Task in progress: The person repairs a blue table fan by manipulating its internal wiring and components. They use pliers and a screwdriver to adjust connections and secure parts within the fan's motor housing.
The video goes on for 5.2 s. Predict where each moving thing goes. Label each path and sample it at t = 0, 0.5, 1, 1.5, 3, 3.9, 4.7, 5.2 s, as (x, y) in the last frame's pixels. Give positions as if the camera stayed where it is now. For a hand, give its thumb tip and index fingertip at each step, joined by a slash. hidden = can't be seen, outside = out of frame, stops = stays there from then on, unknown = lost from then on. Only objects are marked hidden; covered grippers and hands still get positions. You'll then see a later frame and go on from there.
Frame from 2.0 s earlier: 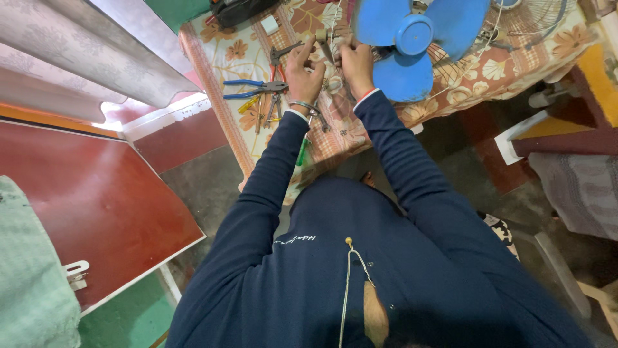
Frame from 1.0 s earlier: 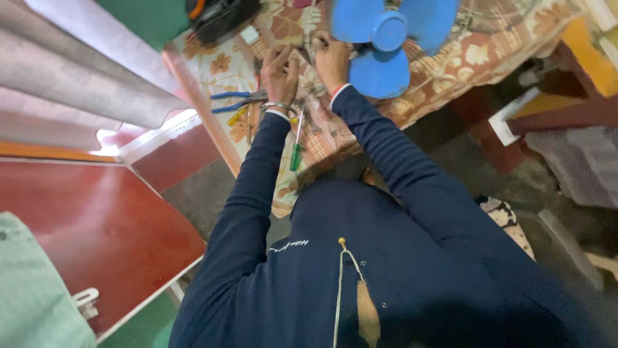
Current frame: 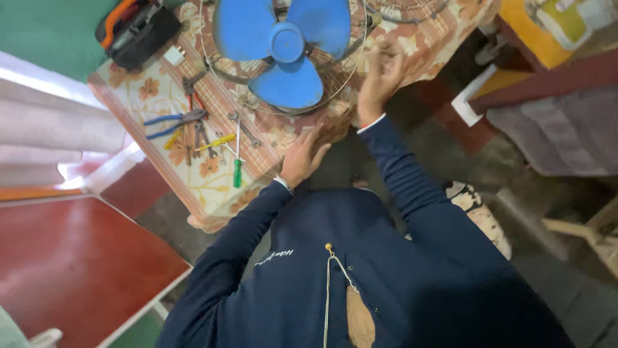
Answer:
small beige and metal fan component: hidden (311, 40) (310, 44) (303, 33) (294, 17) (284, 19) (297, 13) (292, 20)
left hand: (328, 145)/(320, 120) (322, 72)/(301, 58) (316, 61)/(306, 61) (319, 42)/(295, 53) (305, 27)/(288, 33) (305, 44)/(285, 39) (310, 36)/(298, 29) (295, 39)/(289, 38)
right hand: (372, 50)/(378, 41) (324, 41)/(318, 30) (321, 43)/(318, 37) (307, 28)/(298, 16) (309, 12)/outside (340, 44)/(339, 41) (319, 25)/(317, 19) (308, 12)/(291, 15)

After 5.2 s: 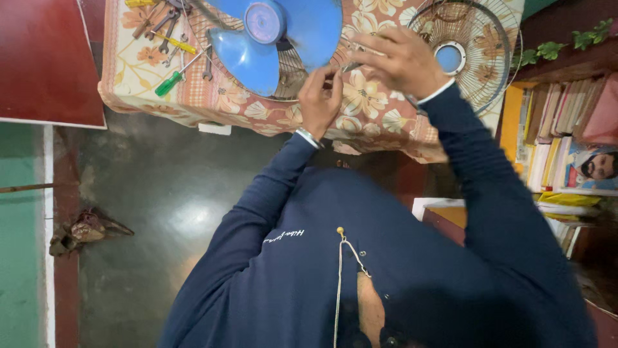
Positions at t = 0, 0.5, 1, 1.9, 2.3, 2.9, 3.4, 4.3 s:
small beige and metal fan component: (351, 58) (347, 64) (350, 65) (353, 58) (350, 57) (351, 52) (349, 48) (350, 39)
left hand: (339, 73)/(336, 68) (333, 63)/(330, 57) (333, 64)/(332, 59) (327, 67)/(324, 63) (330, 72)/(327, 68) (332, 76)/(329, 70) (322, 76)/(318, 68) (329, 48)/(324, 41)
right hand: (367, 68)/(354, 56) (363, 63)/(344, 52) (365, 63)/(342, 49) (345, 71)/(355, 36) (355, 59)/(345, 53) (348, 63)/(354, 42) (329, 51)/(341, 49) (332, 41)/(345, 40)

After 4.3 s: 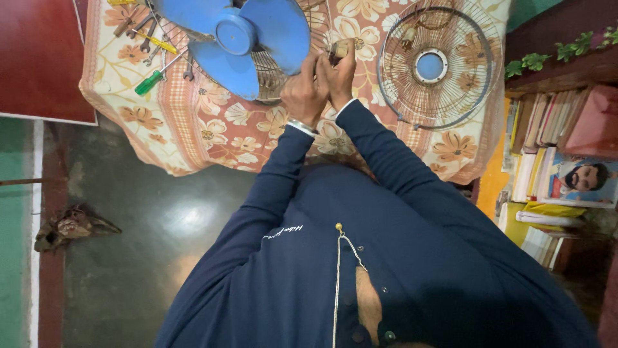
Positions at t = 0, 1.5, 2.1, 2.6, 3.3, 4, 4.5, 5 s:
small beige and metal fan component: (339, 49) (324, 28) (329, 28) (331, 25) (335, 28) (344, 20) stops
table fan with blue blades: (235, 35) outside (243, 3) outside (245, 6) outside stops
left hand: (318, 60)/(313, 53) (307, 27)/(316, 35) (314, 25)/(315, 23) (310, 24)/(316, 22) (316, 32)/(321, 33) (300, 57)/(296, 54) (313, 19)/(312, 10) (330, 34)/(323, 20)
right hand: (321, 51)/(334, 51) (307, 31)/(325, 24) (312, 30)/(329, 27) (315, 27)/(329, 20) (320, 29)/(335, 25) (325, 31)/(343, 10) (323, 33)/(338, 22) (324, 29)/(338, 20)

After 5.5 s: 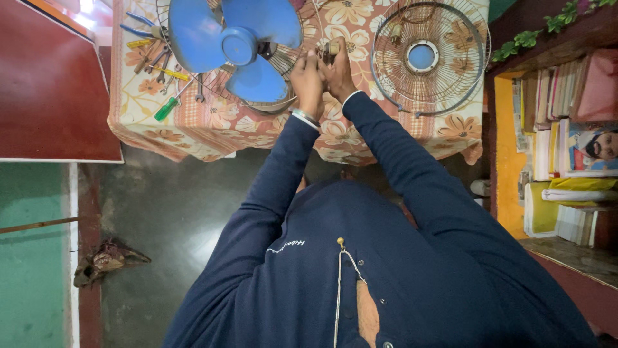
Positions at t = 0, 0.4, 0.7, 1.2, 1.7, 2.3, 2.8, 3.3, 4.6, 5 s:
small beige and metal fan component: (329, 49) (331, 51) (331, 50) hidden hidden (333, 33) (333, 36) (337, 36) stops
left hand: (311, 52)/(319, 62) (314, 50)/(318, 54) (317, 52)/(318, 50) (340, 101)/(337, 96) (346, 104)/(346, 100) (328, 75)/(326, 71) (313, 39)/(317, 44) (319, 35)/(323, 43) stops

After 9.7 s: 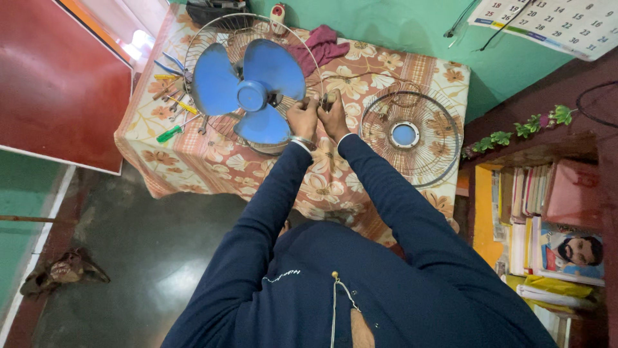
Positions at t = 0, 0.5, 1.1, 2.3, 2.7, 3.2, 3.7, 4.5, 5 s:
small beige and metal fan component: (327, 100) (329, 100) (326, 99) (328, 100) (329, 100) (330, 99) (328, 97) (326, 98) (351, 105)
left hand: (316, 97)/(317, 101) (316, 99)/(317, 100) (313, 93)/(314, 100) (315, 100)/(317, 98) (316, 99)/(317, 99) (317, 97)/(318, 97) (316, 96)/(316, 105) (308, 128)/(309, 118) (198, 123)/(196, 123)
right hand: (316, 106)/(326, 99) (315, 106)/(327, 99) (312, 106)/(324, 98) (315, 106)/(326, 95) (315, 106)/(325, 95) (316, 107)/(326, 95) (315, 105)/(324, 95) (314, 106)/(321, 95) (338, 111)/(350, 97)

